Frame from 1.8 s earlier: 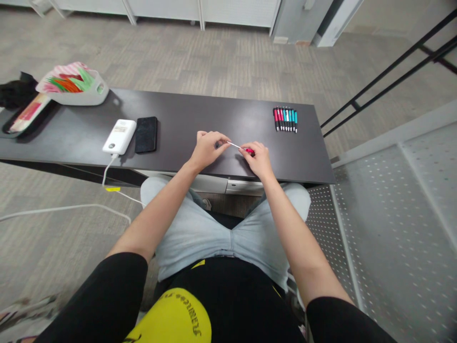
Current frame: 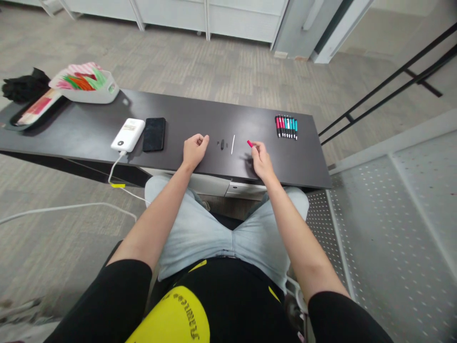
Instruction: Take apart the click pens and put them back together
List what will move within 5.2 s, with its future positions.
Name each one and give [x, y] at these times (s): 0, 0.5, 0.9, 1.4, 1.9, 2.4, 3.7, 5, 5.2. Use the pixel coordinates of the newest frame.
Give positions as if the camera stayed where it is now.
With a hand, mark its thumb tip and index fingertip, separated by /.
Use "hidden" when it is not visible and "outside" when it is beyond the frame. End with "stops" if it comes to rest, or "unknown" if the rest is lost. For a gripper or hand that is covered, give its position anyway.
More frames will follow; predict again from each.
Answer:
red pen barrel: [251, 145] [247, 141] [248, 139] [251, 143] [247, 148] [245, 145] [247, 147] [240, 148] [240, 148]
left hand: [207, 135]/[202, 146] [209, 138]/[205, 147] [203, 134]/[206, 132] [210, 138]/[211, 140] [203, 133]/[208, 133] [234, 142]/[236, 145] [230, 137]/[231, 139] [200, 136]/[200, 139] [200, 135]/[201, 139]
right hand: [249, 146]/[247, 145] [244, 143]/[245, 142] [247, 142]/[250, 140] [250, 146]/[249, 140] [250, 147]/[244, 149] [247, 147]/[242, 147] [243, 151]/[242, 146] [234, 157]/[236, 140] [240, 162]/[241, 140]

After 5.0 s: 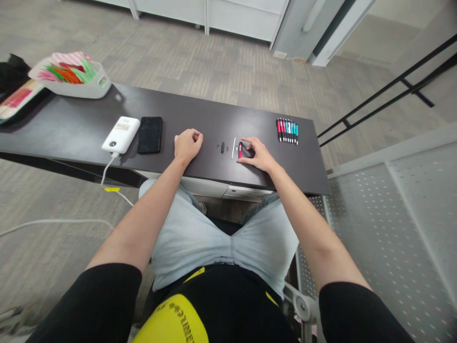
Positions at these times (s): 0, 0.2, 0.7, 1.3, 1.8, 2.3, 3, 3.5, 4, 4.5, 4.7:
red pen barrel: [241, 151] [240, 151] [240, 150] [240, 151] [239, 151] [246, 154] [253, 145] [251, 146] [248, 149] stops
left hand: [199, 136]/[199, 140] [199, 136]/[199, 141] [200, 137]/[200, 141] [212, 148]/[210, 144] [217, 149]/[217, 138] [236, 146]/[236, 142] [239, 142]/[239, 143] [243, 146]/[237, 144] [244, 145]/[242, 146] [243, 149]/[242, 149] [245, 151]/[244, 152]
right hand: [234, 160]/[236, 142] [239, 165]/[241, 142] [236, 161]/[236, 143] [242, 159]/[244, 147] [245, 158]/[239, 147] [244, 155]/[243, 153] [251, 145]/[249, 146] [246, 147]/[246, 148] [241, 151]/[242, 150] stops

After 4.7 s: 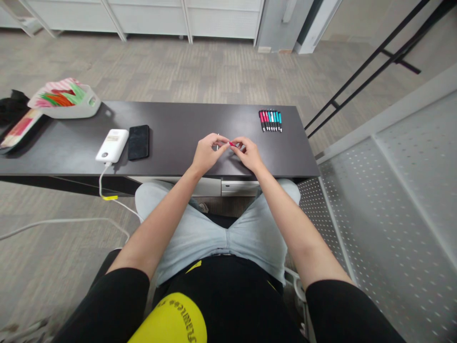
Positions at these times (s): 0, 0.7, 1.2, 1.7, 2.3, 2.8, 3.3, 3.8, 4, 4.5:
white ink refill: [217, 147] [217, 147] [217, 147] [217, 147] [217, 147] [217, 144] [223, 150] [211, 145] [210, 154] [210, 149]
left hand: [229, 145]/[227, 145] [226, 144]/[226, 144] [224, 144]/[226, 144] [226, 144]/[227, 144] [226, 147]/[227, 146] [217, 155]/[216, 155] [216, 153]/[214, 156] [204, 153]/[198, 155] [197, 154]/[195, 156] [197, 152]/[195, 149]

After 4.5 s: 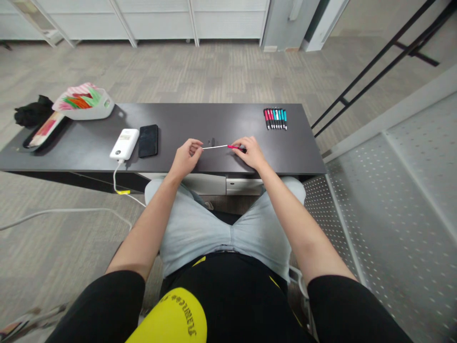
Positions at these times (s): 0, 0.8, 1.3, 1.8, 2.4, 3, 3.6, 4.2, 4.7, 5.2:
white ink refill: [215, 147] [222, 147] [223, 144] [229, 137] [229, 136] [229, 136] [225, 141] [226, 144] [230, 137] [230, 136]
small metal pen spring: hidden hidden hidden hidden hidden [218, 138] [216, 137] [222, 142] [227, 134] [228, 133]
left hand: [202, 150]/[201, 147] [215, 147]/[218, 147] [220, 147]/[220, 141] [217, 147]/[217, 144] [216, 144]/[216, 143] [217, 139]/[215, 140] [214, 139]/[214, 133] [219, 145]/[221, 141] [212, 144]/[211, 134] [214, 146]/[217, 144]

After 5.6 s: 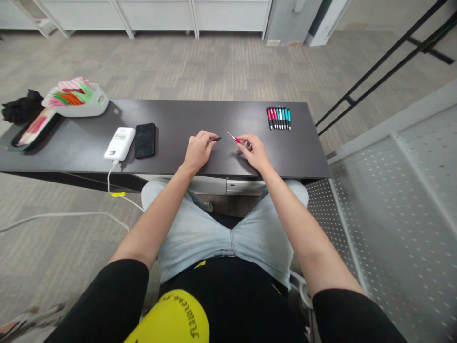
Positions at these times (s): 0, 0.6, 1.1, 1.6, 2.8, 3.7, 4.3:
red pen barrel: [241, 142] [239, 144] [239, 144] [238, 145] [240, 150] stops
white ink refill: [231, 136] [227, 141] [227, 141] [228, 145] hidden hidden hidden
black pen grip section: [216, 139] [214, 140] [215, 140] [220, 143] [226, 149] stops
left hand: [213, 143]/[218, 141] [210, 142]/[213, 139] [211, 143]/[214, 140] [218, 145]/[219, 144] [227, 153]/[219, 146] stops
right hand: [235, 144]/[234, 141] [234, 146]/[232, 145] [233, 146]/[231, 146] [232, 147]/[230, 147] [231, 149]/[233, 153] [228, 153]/[233, 152] [228, 152]/[233, 155]

